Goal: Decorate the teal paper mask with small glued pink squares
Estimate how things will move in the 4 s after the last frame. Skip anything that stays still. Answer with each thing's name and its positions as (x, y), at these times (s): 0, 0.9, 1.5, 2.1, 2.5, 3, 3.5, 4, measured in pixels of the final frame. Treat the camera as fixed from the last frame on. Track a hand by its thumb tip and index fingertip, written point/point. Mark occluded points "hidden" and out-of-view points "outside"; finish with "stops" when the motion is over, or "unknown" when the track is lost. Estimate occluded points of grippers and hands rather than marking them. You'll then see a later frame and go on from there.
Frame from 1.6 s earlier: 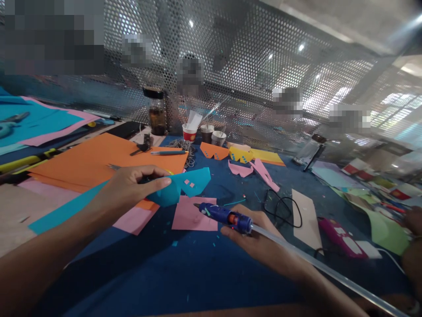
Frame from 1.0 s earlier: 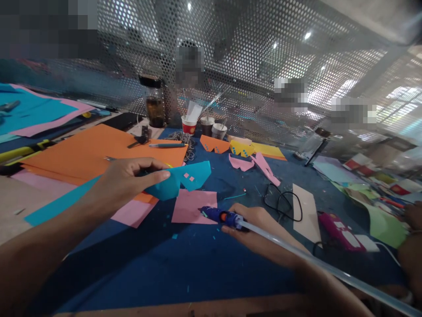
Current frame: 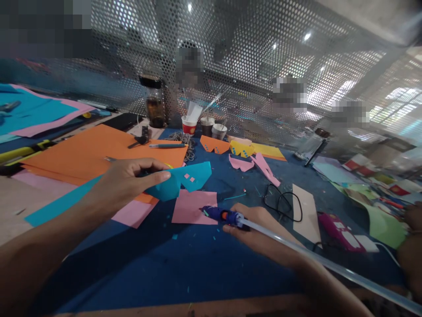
blue hot glue gun: (225, 217) (231, 208) (228, 210) (228, 211) (229, 210) (229, 211) (228, 213) (228, 209)
right hand: (229, 228)/(233, 225) (234, 222)/(231, 211) (234, 224)/(230, 210) (238, 223)/(229, 210) (237, 224)/(230, 211) (237, 227)/(229, 214) (236, 226)/(229, 213) (235, 224)/(229, 211)

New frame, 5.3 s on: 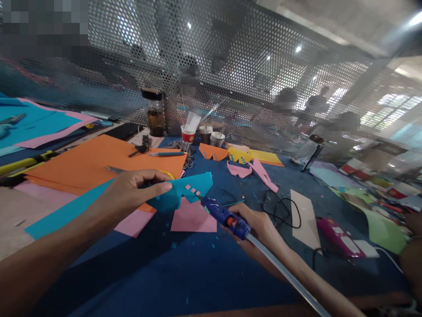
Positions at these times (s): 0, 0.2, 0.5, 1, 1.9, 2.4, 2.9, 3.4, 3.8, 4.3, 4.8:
teal paper mask: (182, 188) (182, 189) (182, 189) (182, 189) (182, 189) (181, 188) (176, 179) (181, 185) (185, 192) (186, 193) (187, 195)
blue hot glue gun: (226, 218) (227, 218) (240, 210) (229, 215) (236, 214) (239, 210) (224, 205) (220, 211) (218, 225) stops
small pink paper square: (198, 193) (199, 194) (199, 193) (199, 193) (198, 193) (198, 192) (194, 181) (199, 188) (203, 194) (203, 196) (205, 199)
left hand: (173, 186)/(172, 186) (174, 185)/(172, 186) (174, 184)/(173, 188) (174, 183)/(172, 187) (174, 183)/(172, 188) (174, 184)/(172, 187) (169, 177)/(170, 183) (173, 181)/(172, 188) (178, 187)/(178, 192) (178, 190)/(174, 196) (179, 190)/(177, 196)
right hand: (233, 232)/(227, 220) (232, 231)/(227, 221) (231, 219)/(234, 215) (230, 227)/(227, 219) (231, 223)/(233, 220) (234, 219)/(235, 210) (233, 216)/(231, 201) (235, 220)/(228, 205) (229, 208)/(228, 189) (209, 200)/(208, 186) (207, 201)/(209, 190)

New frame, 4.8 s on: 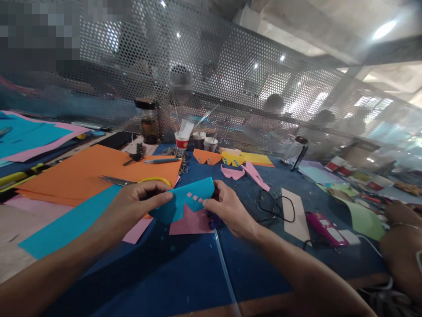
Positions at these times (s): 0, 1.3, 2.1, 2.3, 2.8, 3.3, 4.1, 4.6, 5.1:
right hand: (203, 202)/(204, 192) (198, 206)/(202, 194) (200, 208)/(203, 196) (200, 207)/(203, 196) (199, 208)/(203, 196) (199, 208)/(203, 196) (200, 209)/(202, 200) (201, 208)/(200, 204) (200, 207)/(205, 211)

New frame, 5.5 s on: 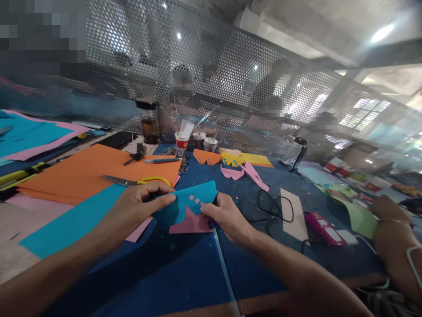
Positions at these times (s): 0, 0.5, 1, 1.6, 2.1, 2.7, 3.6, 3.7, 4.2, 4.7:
left hand: (178, 195)/(175, 201) (177, 195)/(175, 201) (178, 195)/(176, 200) (177, 196)/(175, 202) (178, 196)/(175, 202) (179, 198)/(176, 203) (178, 195)/(176, 201) (178, 195)/(176, 201) (178, 195)/(176, 200) (176, 192)/(176, 192)
right hand: (198, 206)/(205, 210) (202, 206)/(202, 204) (202, 203)/(203, 203) (199, 205)/(200, 204) (197, 204)/(201, 207) (199, 205)/(203, 208) (201, 203)/(203, 201) (201, 203)/(202, 202) (202, 202)/(201, 200) (210, 187)/(212, 198)

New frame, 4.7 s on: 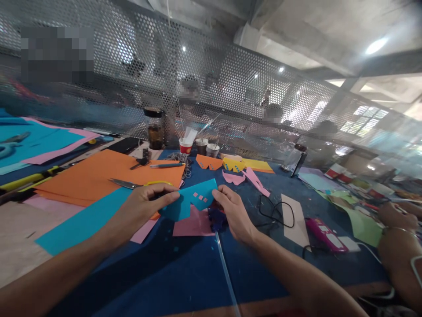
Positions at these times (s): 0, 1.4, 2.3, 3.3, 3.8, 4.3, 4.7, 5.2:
teal paper mask: (190, 197) (195, 190) (189, 185) (191, 186) (193, 188) (196, 189) stops
blue hot glue gun: (217, 218) (217, 218) (218, 217) (233, 207) (204, 217) stops
small pink paper square: (205, 200) (210, 192) (203, 185) (205, 186) (208, 190) (210, 191) stops
left hand: (182, 194)/(182, 195) (179, 192)/(182, 182) (169, 184)/(168, 186) (171, 183)/(172, 188) (174, 186)/(175, 192) (177, 187)/(180, 189) stops
right hand: (214, 190)/(215, 201) (217, 185)/(218, 194) (238, 225)/(227, 209) (226, 222)/(227, 218) (205, 232)/(202, 218) (208, 232)/(205, 221) stops

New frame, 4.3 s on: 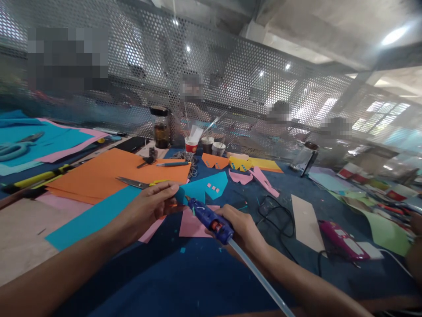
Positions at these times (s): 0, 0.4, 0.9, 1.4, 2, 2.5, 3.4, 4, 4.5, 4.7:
blue hot glue gun: (211, 221) (212, 220) (213, 221) (212, 221) (218, 217) (230, 205) (226, 210) (226, 210) (218, 214) (216, 216)
left hand: (183, 186)/(186, 188) (183, 186)/(185, 191) (184, 186)/(187, 189) (183, 186)/(188, 187) (181, 185)/(186, 188) (178, 185)/(177, 193) (181, 185)/(184, 189) stops
right hand: (216, 234)/(212, 221) (217, 232)/(213, 223) (217, 232)/(214, 222) (214, 233)/(213, 223) (220, 229)/(219, 219) (226, 214)/(230, 214) (222, 219)/(225, 215) (221, 218)/(225, 214) (219, 227)/(217, 216) (215, 229)/(215, 218)

